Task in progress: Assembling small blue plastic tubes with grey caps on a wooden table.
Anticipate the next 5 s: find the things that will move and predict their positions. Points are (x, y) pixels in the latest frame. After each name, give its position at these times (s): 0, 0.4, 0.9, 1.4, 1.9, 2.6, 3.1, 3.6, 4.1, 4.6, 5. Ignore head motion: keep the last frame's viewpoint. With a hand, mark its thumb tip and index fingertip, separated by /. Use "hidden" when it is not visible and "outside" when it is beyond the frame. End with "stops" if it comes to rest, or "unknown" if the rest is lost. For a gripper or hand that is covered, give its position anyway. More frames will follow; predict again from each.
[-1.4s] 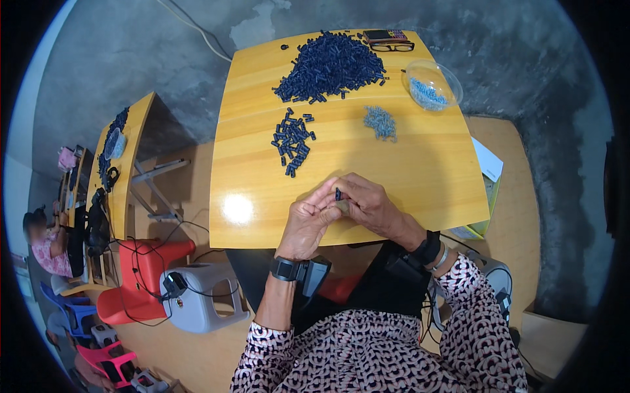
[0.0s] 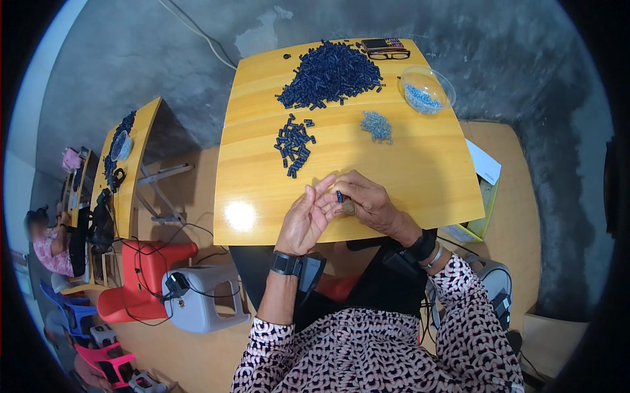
small dark blue plastic tube: (313, 140) (313, 140) (313, 140) (313, 140) (313, 139) (318, 171) (318, 192) stops
left hand: (305, 186)/(333, 180) (308, 185)/(335, 179) (309, 187)/(331, 178) (313, 188)/(334, 179) (313, 191)/(331, 178) (306, 187)/(316, 173) (315, 197)/(319, 182) stops
right hand: (338, 208)/(333, 191) (339, 213)/(337, 195) (499, 179)/(500, 166) (488, 158)/(489, 142) (319, 143)/(317, 133) (333, 176)/(327, 164) (338, 200)/(335, 193) (410, 136)/(403, 133) (391, 144)/(393, 143) (391, 148)/(390, 146) (396, 152)/(392, 149)

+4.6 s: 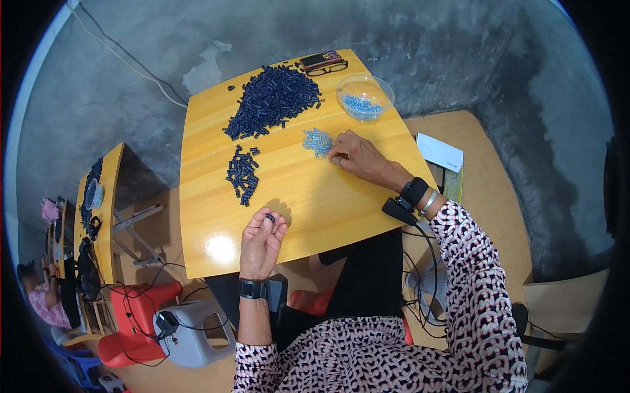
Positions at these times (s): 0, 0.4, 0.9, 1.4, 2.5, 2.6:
right hand: (337, 159)/(336, 157) (341, 162)/(337, 160) (295, 221)/(291, 214) (285, 220)/(285, 211) (285, 215)/(279, 207) (285, 215)/(279, 206)

